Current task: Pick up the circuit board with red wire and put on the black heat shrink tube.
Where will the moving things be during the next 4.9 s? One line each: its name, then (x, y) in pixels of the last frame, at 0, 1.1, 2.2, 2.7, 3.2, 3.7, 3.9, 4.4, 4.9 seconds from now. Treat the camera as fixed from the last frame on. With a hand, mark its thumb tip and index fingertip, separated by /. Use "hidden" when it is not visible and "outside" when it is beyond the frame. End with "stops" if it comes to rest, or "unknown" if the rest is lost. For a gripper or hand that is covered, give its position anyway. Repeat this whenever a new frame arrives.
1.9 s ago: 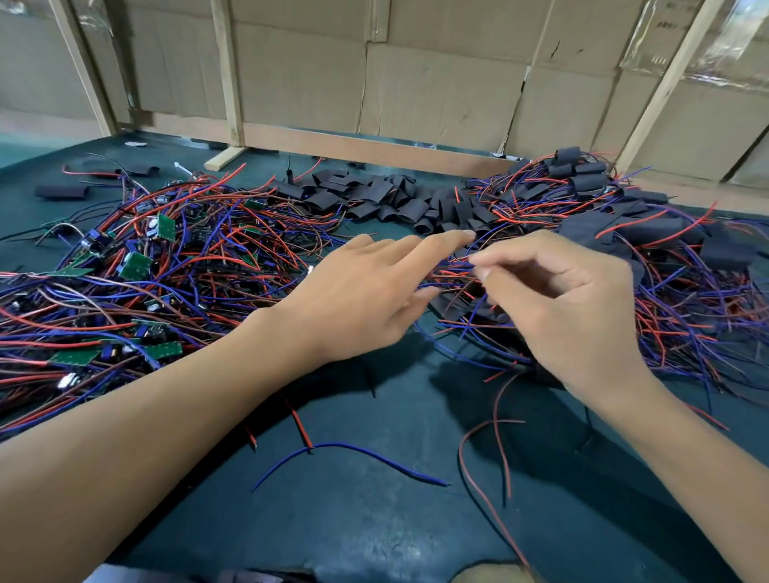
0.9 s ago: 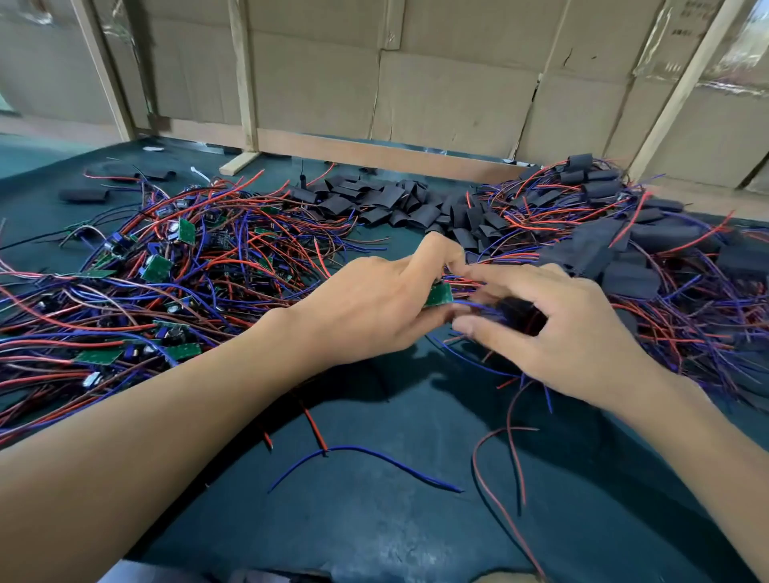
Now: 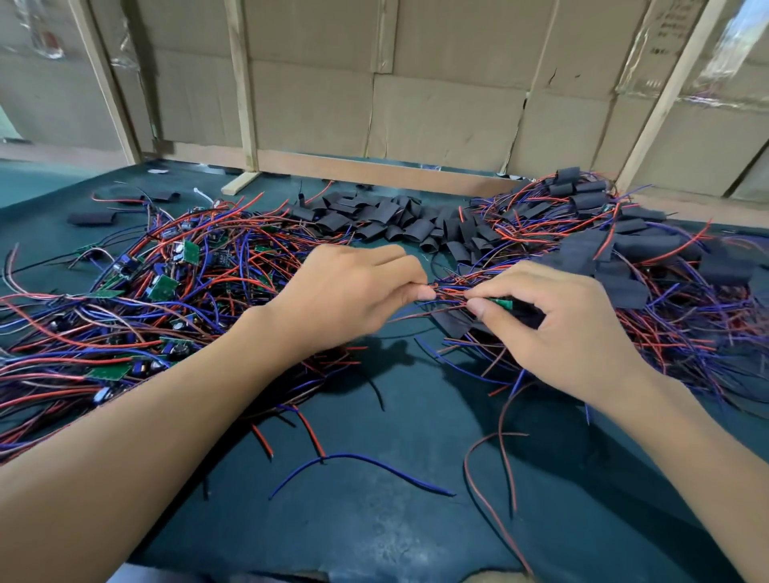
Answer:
green circuit board with red wire: (505, 305) (490, 278) (426, 340) (427, 330) (474, 266) (457, 292) (455, 306) (445, 316) (450, 316)
black heat shrink tube: hidden hidden hidden hidden (431, 291) (426, 285) (428, 297) (415, 307) (414, 306)
left hand: (429, 280)/(415, 278) (387, 256)/(375, 233) (374, 238)/(376, 223) (384, 253)/(375, 242) (426, 311)/(430, 271) (418, 304)/(422, 265) (419, 315)/(432, 277) (394, 301)/(414, 301) (400, 299)/(412, 298)
right hand: (478, 302)/(470, 296) (506, 282)/(491, 270) (440, 346)/(419, 328) (442, 338)/(422, 319) (494, 272)/(482, 262) (475, 291)/(465, 293) (471, 306)/(467, 316) (456, 312)/(465, 318) (448, 321)/(457, 309)

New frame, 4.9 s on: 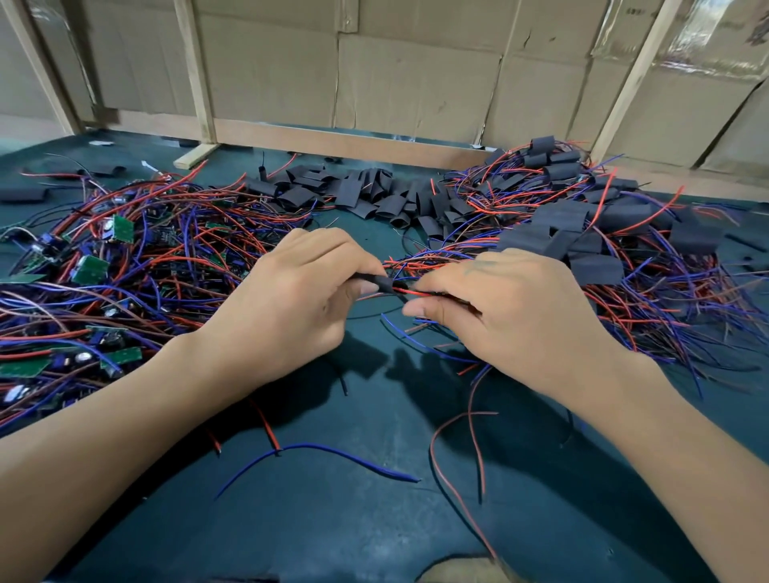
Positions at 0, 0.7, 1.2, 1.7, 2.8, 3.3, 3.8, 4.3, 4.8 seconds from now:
green circuit board with red wire: (415, 293) (502, 251) (496, 230) (433, 250) (409, 268) (412, 280) hidden hidden hidden
black heat shrink tube: (376, 284) (346, 245) (357, 239) (379, 257) (385, 262) (394, 279) (424, 302) (406, 277) (625, 193)
left hand: (362, 277)/(374, 275) (344, 257)/(347, 229) (347, 255)/(346, 216) (367, 266)/(368, 229) (368, 273)/(377, 237) (376, 282)/(394, 251) (388, 300)/(415, 265) (351, 251)/(365, 219) unknown
right hand: (411, 299)/(423, 286) (484, 261)/(479, 243) (473, 237)/(503, 191) (443, 270)/(438, 208) (427, 283)/(426, 293) (417, 288)/(432, 246) (436, 292)/(430, 285) (421, 280)/(425, 256) (598, 193)/(600, 169)

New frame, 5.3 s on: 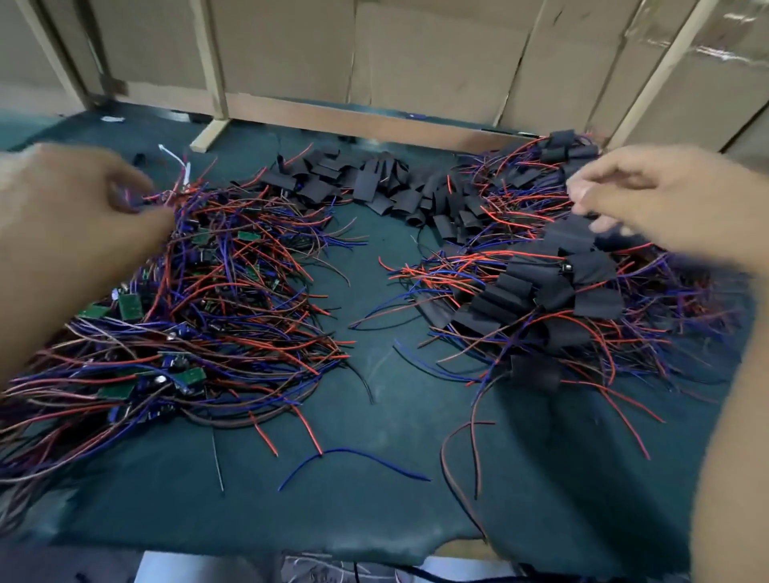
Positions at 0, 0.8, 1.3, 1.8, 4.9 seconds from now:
green circuit board with red wire: (135, 200) (479, 138) (560, 77) (532, 85) (489, 128)
left hand: (171, 212)/(156, 195) (334, 210)/(310, 214) (334, 216)/(348, 208) (359, 207)/(372, 185) (454, 229)/(441, 244)
right hand: (560, 189)/(562, 198) (462, 160)/(449, 152) (560, 54)/(535, 60) (530, 64)/(506, 76) (477, 125)/(487, 134)

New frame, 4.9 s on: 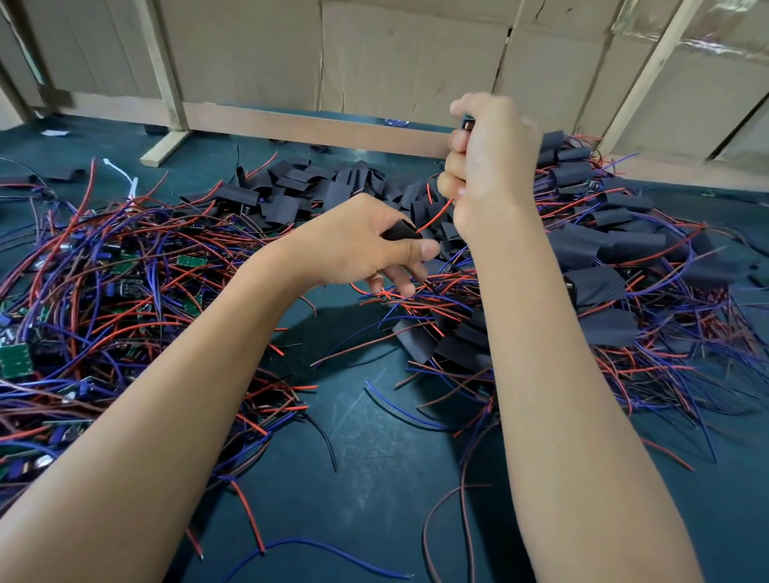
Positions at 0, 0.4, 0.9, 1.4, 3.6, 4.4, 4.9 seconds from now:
green circuit board with red wire: (467, 124) (381, 149) (347, 184) (342, 195) hidden hidden hidden
black heat shrink tube: (401, 232) (350, 186) (332, 193) (325, 202) hidden hidden hidden
green circuit board with red wire: hidden hidden hidden hidden (377, 302) (389, 241) hidden
green circuit board with red wire: hidden hidden hidden hidden (370, 316) (372, 294) (337, 304)
left hand: (433, 246)/(419, 263) (383, 190)/(372, 220) (367, 212)/(334, 216) (358, 230)/(329, 217) (396, 215)/(411, 154) (374, 312)/(360, 290) unknown
right hand: (453, 122)/(464, 131) (381, 141)/(378, 144) (352, 182)/(356, 180) (343, 211)/(347, 205) (373, 207)/(390, 226) (447, 119)/(446, 121) unknown

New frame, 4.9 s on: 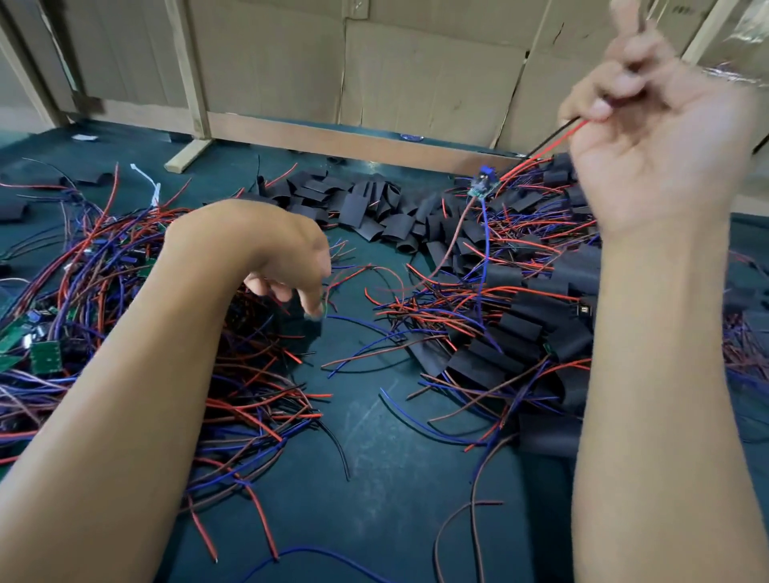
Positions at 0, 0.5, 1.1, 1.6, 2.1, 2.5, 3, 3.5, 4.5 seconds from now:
green circuit board with red wire: hidden hidden (538, 239) (513, 249) (497, 251) (499, 260) (437, 248) (399, 208) (387, 192)
black heat shrink tube: hidden hidden (402, 175) (381, 174) (385, 163) (389, 166) (313, 197) (365, 220) (366, 195)
green circuit board with red wire: (353, 314) (317, 322) stops

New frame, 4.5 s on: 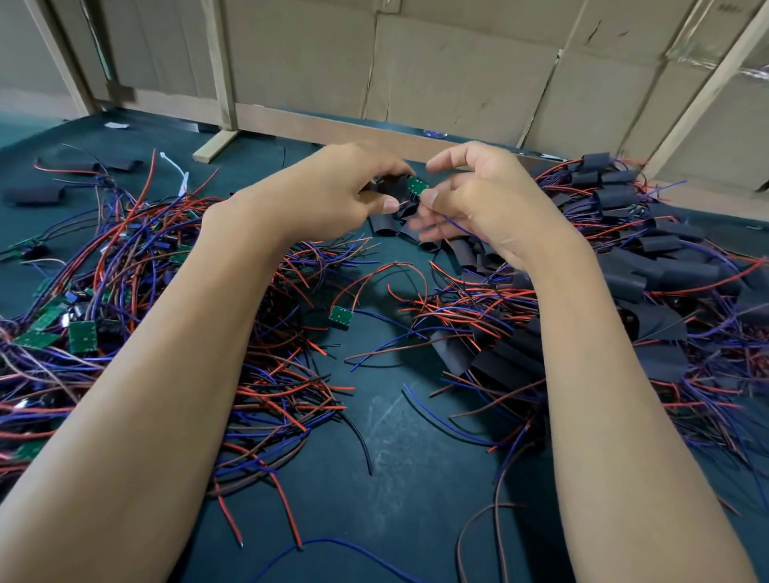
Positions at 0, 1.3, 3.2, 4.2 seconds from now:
black heat shrink tube: (395, 190) (437, 185) hidden hidden
green circuit board with red wire: (341, 316) (341, 316) (487, 172) (448, 198)
left hand: (390, 203)/(402, 182) (433, 207)/(436, 160) (417, 150)/(392, 175) (352, 236)/(337, 240)
right hand: (426, 200)/(431, 176) (437, 189)/(445, 170) (482, 189)/(482, 168) (448, 196)/(455, 217)

